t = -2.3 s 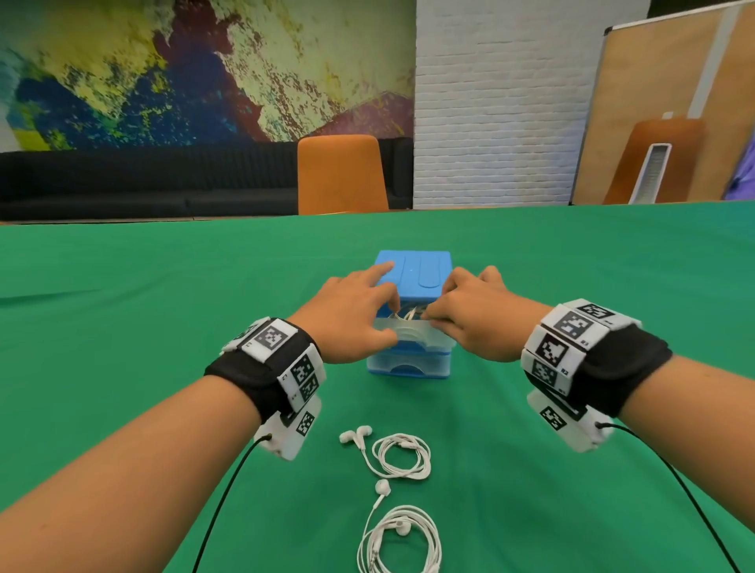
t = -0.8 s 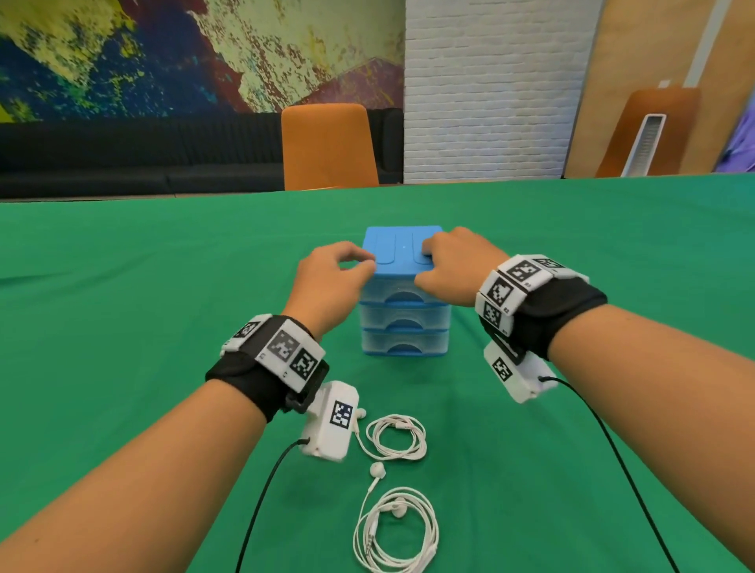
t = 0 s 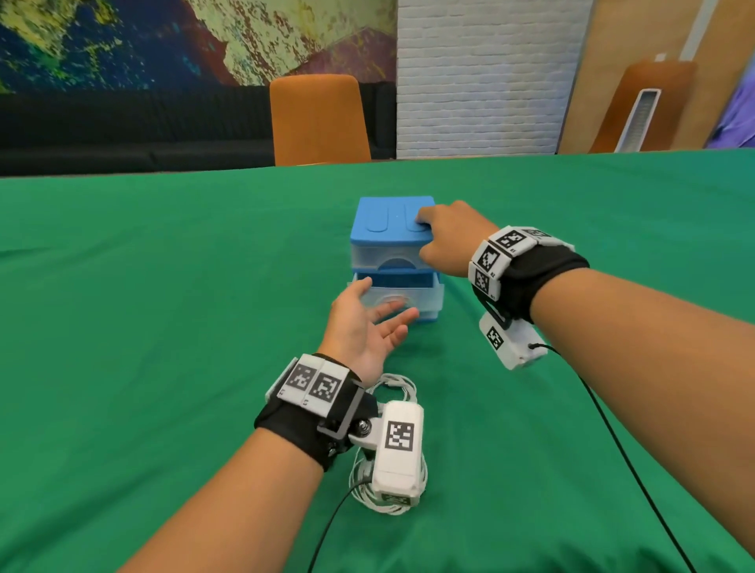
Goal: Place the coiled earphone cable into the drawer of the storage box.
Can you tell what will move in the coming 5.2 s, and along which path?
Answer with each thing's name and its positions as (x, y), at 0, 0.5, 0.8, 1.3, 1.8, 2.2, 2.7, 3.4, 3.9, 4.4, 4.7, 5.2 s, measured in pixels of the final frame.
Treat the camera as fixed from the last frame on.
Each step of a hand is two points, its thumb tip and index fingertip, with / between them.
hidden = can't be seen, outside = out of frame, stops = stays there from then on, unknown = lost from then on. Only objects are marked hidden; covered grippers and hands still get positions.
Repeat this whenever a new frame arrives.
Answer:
translucent plastic drawer: (399, 300) (397, 322) (395, 320) (395, 320) (395, 320) (395, 320) (395, 320) (400, 292) (398, 280) stops
coiled white earphones: (395, 388) (395, 388) (395, 388) (381, 392) (384, 366) (397, 259) (395, 300) (406, 280) hidden hidden hidden hidden
left hand: (372, 279)/(383, 289) (360, 301)/(381, 312) (343, 298)/(347, 289) (365, 339)/(376, 328) (353, 324)/(364, 325) (349, 255)/(371, 263) (357, 276)/(357, 236) (379, 274)/(382, 233) (374, 262)/(382, 236) (373, 275)/(383, 232) (359, 272)/(357, 260) (378, 284)/(379, 296)
right hand: (432, 245)/(422, 228) (437, 237)/(426, 228) (425, 231)/(410, 202) (400, 411)/(394, 396) (395, 359)/(405, 363) (415, 250)/(420, 257) (417, 292)/(412, 294) (410, 290)/(419, 217) (412, 279)/(418, 227) (422, 277)/(417, 228) (426, 268)/(417, 232) (426, 268)/(418, 234)

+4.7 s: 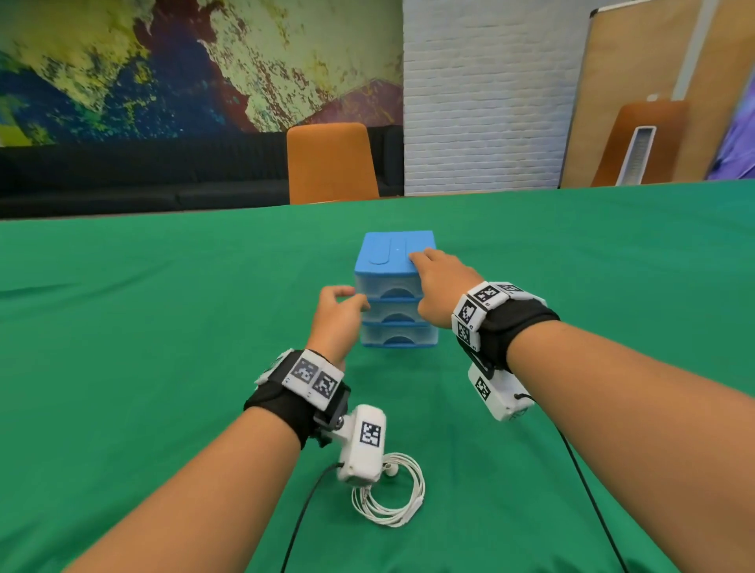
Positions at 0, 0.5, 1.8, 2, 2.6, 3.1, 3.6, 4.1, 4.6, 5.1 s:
translucent plastic drawer: (399, 336) (403, 336) (396, 369) stops
coiled white earphones: (389, 489) (389, 489) (389, 489) (388, 491) (387, 494) (386, 407) (397, 296) (389, 344) (392, 349) (388, 340)
left hand: (363, 302)/(361, 291) (381, 313)/(383, 324) (366, 336)/(372, 331) (367, 343)/(377, 344) (374, 378)/(378, 380) (370, 367)/(378, 371) (363, 300)/(370, 297) (385, 365)/(394, 358) (389, 366)/(390, 370) (376, 300)/(384, 275)
right hand: (425, 298)/(416, 265) (425, 298)/(417, 267) (403, 443)/(398, 431) (414, 540)/(398, 496) (407, 527)/(412, 509) (390, 414)/(402, 420) (398, 292)/(408, 303) (393, 358)/(406, 359) (402, 373)/(395, 366) (403, 347)/(418, 355)

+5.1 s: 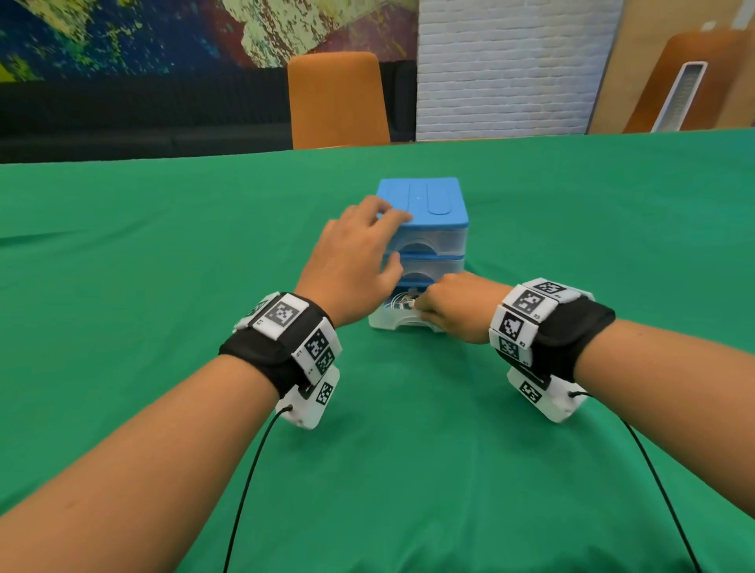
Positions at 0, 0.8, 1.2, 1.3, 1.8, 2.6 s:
translucent plastic drawer: (407, 317) (416, 301) (419, 297) stops
coiled white earphones: (405, 302) (416, 290) hidden hidden hidden hidden
left hand: (395, 258)/(405, 228) (391, 244)/(398, 212) (393, 246)/(399, 212) (392, 246)/(399, 212) (398, 241)/(405, 211) (388, 230)/(400, 216)
right hand: (422, 311)/(439, 320) (434, 305)/(425, 214) (438, 292)/(425, 217) (431, 282)/(426, 213) (428, 222)/(427, 197) (430, 222)/(427, 201)

